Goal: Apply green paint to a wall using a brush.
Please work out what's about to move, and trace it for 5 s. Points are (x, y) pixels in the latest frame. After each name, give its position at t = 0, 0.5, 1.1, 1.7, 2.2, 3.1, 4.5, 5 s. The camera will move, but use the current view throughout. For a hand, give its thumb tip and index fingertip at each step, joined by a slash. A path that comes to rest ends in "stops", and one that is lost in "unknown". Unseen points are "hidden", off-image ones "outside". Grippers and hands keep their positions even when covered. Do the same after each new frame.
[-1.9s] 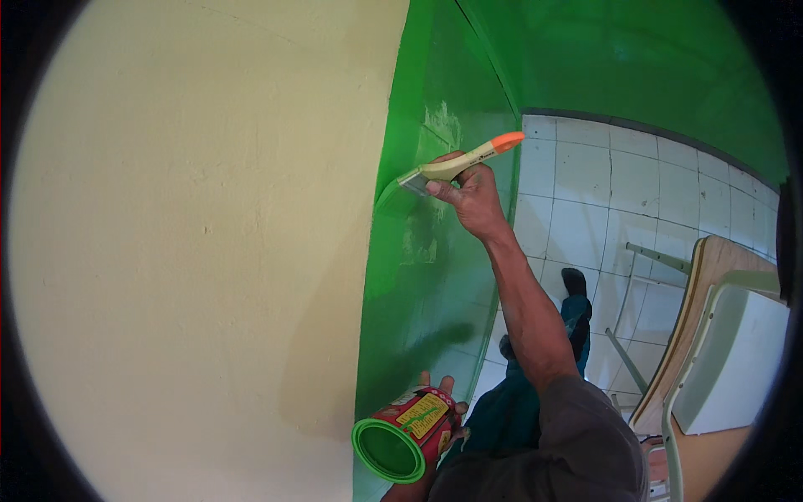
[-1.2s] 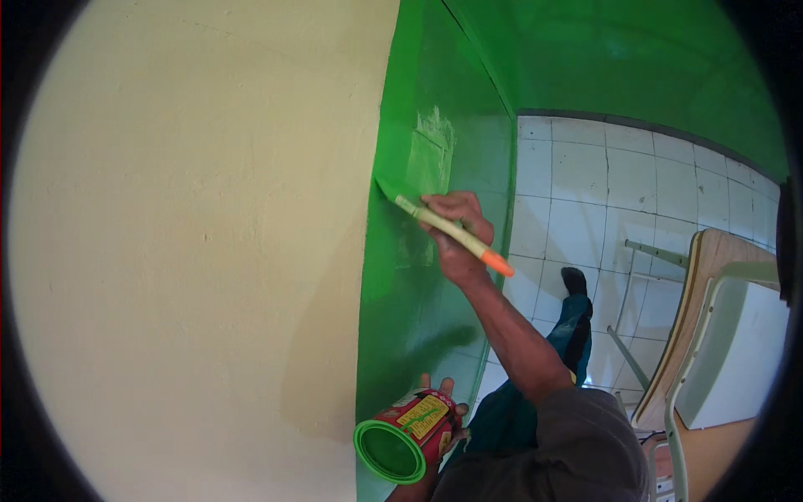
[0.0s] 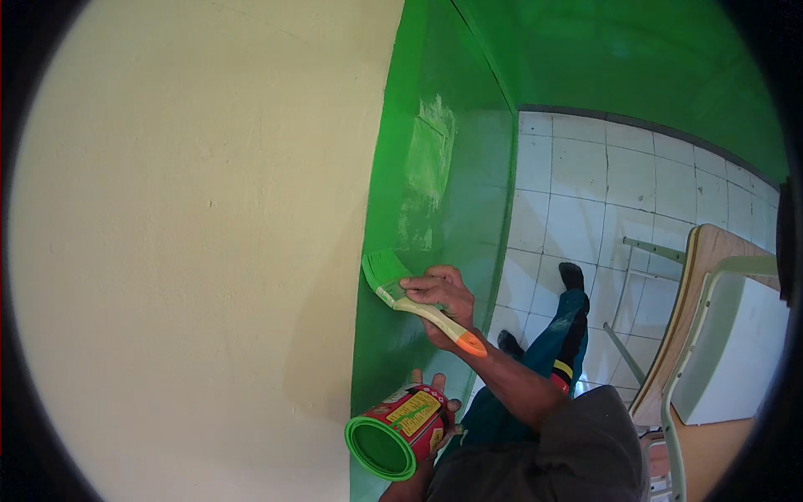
paintbrush with orange-tipped handle: (419, 309) (418, 331) (414, 355) (433, 333) (415, 320) (426, 278) outside outside
red can of green paint: (398, 432) (392, 437) (383, 442) (383, 455) (385, 458) (387, 456) (444, 440) (498, 453)
left hand: (392, 402)/(415, 372) (383, 407)/(410, 379) (380, 412)/(402, 385) (379, 429)/(402, 406) (381, 431)/(403, 407) (380, 430)/(404, 405) (421, 433)/(459, 416) (454, 444)/(486, 440)
right hand: (409, 303)/(414, 297) (405, 326)/(414, 321) (402, 354)/(408, 346) (419, 351)/(420, 333) (401, 343)/(400, 324) (406, 301)/(406, 283) outside outside

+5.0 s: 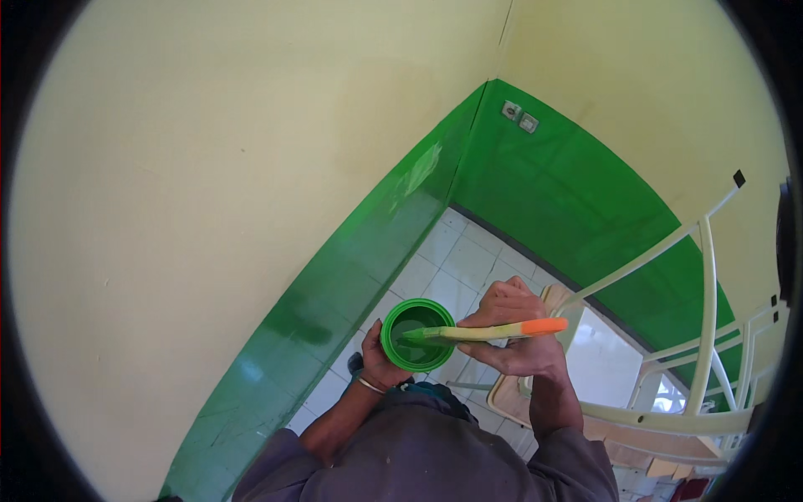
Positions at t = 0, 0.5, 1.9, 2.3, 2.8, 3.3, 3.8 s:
paintbrush with orange-tipped handle: (477, 333) (420, 346) (475, 379) (479, 322) (404, 291) (338, 288) (332, 286)
red can of green paint: (418, 335) (417, 341) (403, 346) (386, 354) (296, 398) (268, 421) (265, 421)
left hand: (381, 320)/(415, 316) (376, 328)/(412, 318) (360, 342)/(397, 327) (353, 348)/(393, 331) (288, 369)/(324, 355) (263, 395)/(289, 379) (260, 393)/(288, 379)
right hand: (464, 348)/(463, 330) (436, 349)/(422, 345) (483, 387)/(470, 376) (479, 335)/(477, 315) (401, 296)/(395, 282) (328, 298)/(327, 287) (320, 296)/(320, 285)

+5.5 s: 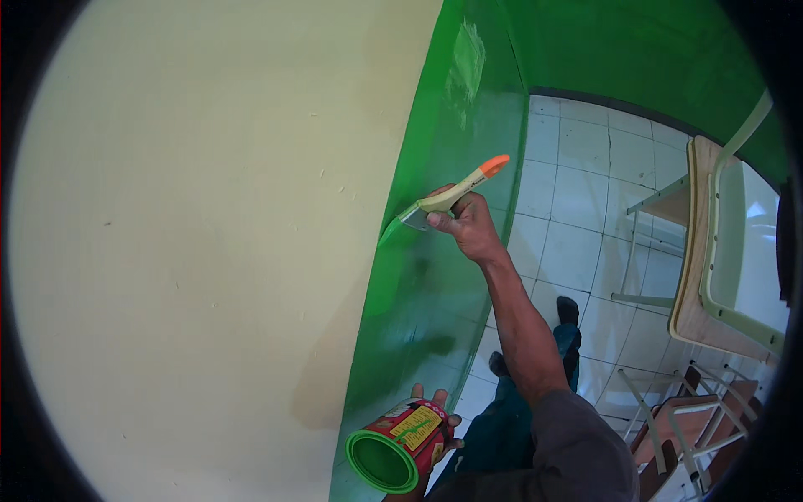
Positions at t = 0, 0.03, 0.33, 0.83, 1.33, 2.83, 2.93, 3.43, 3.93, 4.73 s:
paintbrush with orange-tipped handle: (442, 201) (441, 202) (441, 205) (442, 199) (444, 191) (464, 183) (451, 202) (415, 300) (403, 339) (398, 370)
red can of green paint: (398, 446) (398, 445) (400, 446) (400, 450) (400, 454) (395, 450) (393, 450) (381, 456) (372, 462) hidden
left hand: (386, 412)/(416, 385) (386, 412)/(415, 386) (383, 418)/(418, 388) (391, 419)/(413, 396) (392, 424)/(414, 400) (388, 427)/(410, 405) (386, 427)/(408, 405) (375, 433)/(395, 411) (360, 441)/(390, 420) unknown
right hand: (425, 221)/(423, 204) (426, 221)/(423, 204) (425, 224)/(425, 204) (426, 217)/(428, 198) (427, 209)/(428, 190) (448, 183)/(461, 168) (435, 204)/(447, 194) (403, 295)/(411, 290) (392, 332)/(400, 331) (385, 364)/(394, 361)

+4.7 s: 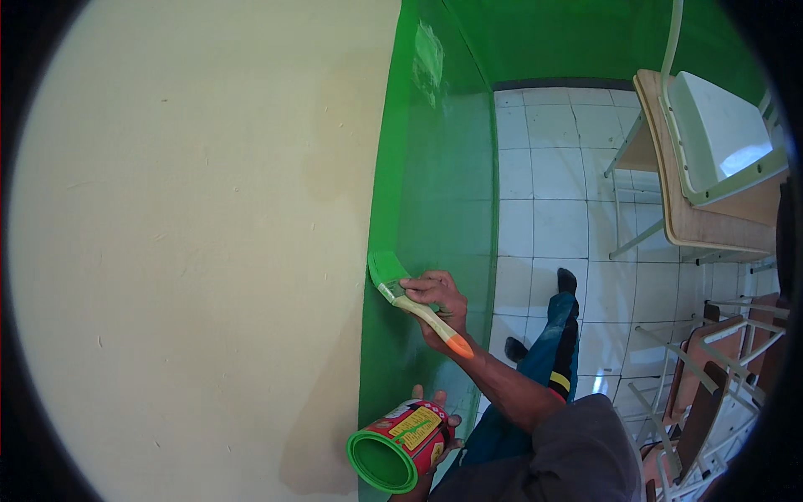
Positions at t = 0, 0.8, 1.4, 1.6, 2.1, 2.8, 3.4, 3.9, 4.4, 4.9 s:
paintbrush with orange-tipped handle: (417, 309) (418, 329) (417, 337) (420, 344) (461, 318) (417, 303) (422, 279) (428, 255) (434, 217) (453, 165)
red can of green paint: hidden (393, 447) (387, 449) (387, 451) (388, 457) (393, 467) stops
right hand: (401, 307)/(410, 295) (405, 326)/(412, 316) (405, 336)/(413, 326) (406, 343)/(415, 334) (446, 340)/(444, 325) (405, 325)/(401, 309) (404, 299)/(406, 286) (409, 275)/(412, 257) (416, 234)/(419, 219) (429, 175)/(437, 164)

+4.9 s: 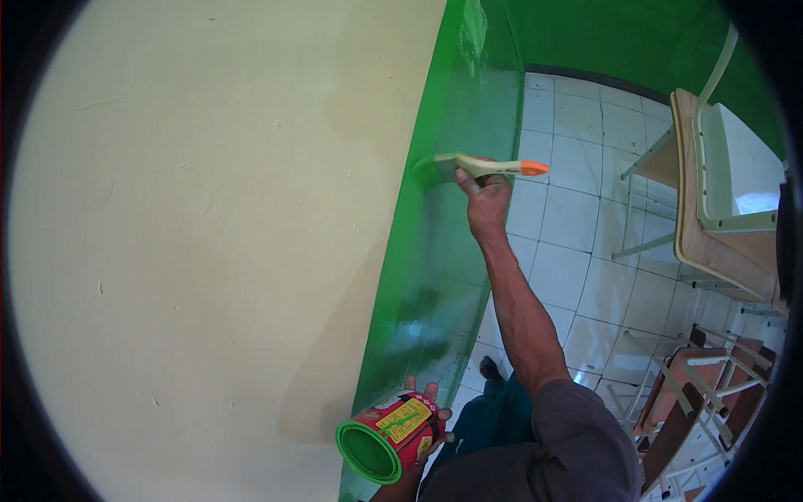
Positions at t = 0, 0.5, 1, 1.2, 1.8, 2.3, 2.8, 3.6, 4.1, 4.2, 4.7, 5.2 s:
paintbrush with orange-tipped handle: (477, 166) (454, 251) (420, 367) (414, 379) (491, 402) outside outside outside outside outside outside (433, 393)
red can of green paint: (386, 437) (389, 448) (386, 483) (387, 490) (398, 481) (434, 462) (454, 463) (449, 459) (458, 452) (455, 455) (424, 464) (387, 491)
left hand: (380, 407)/(410, 376) (387, 419)/(412, 394) (382, 459)/(403, 439) (384, 468)/(404, 448) (391, 463)/(411, 447) (405, 456)/(444, 448) (415, 454)/(445, 449) (406, 451)/(436, 439) (414, 447)/(446, 434) (412, 452)/(446, 437) (396, 458)/(426, 444) (380, 471)/(400, 452)
right hand: (452, 173)/(462, 162) (438, 249)/(450, 239) (407, 361)/(417, 358) (401, 373)/(410, 371) (474, 416)/(482, 395) outside outside outside outside outside outside (424, 406)/(423, 390)

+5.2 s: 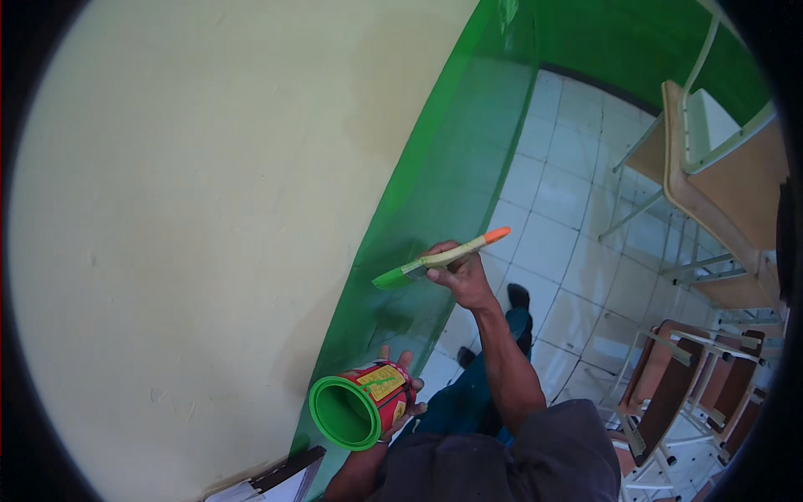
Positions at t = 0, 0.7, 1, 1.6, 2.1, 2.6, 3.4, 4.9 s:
paintbrush with orange-tipped handle: (439, 259) (430, 242) (422, 241) (419, 248) (414, 254) (419, 251) (413, 245) (433, 193)
left hand: (356, 373)/(386, 347) (342, 383)/(373, 355) stops
right hand: (427, 272)/(427, 257) (416, 258)/(417, 242) (405, 258)/(406, 245) (402, 266)/(403, 250) (396, 269)/(396, 255) (402, 268)/(404, 252) (396, 263)/(396, 249) (413, 209)/(418, 194)

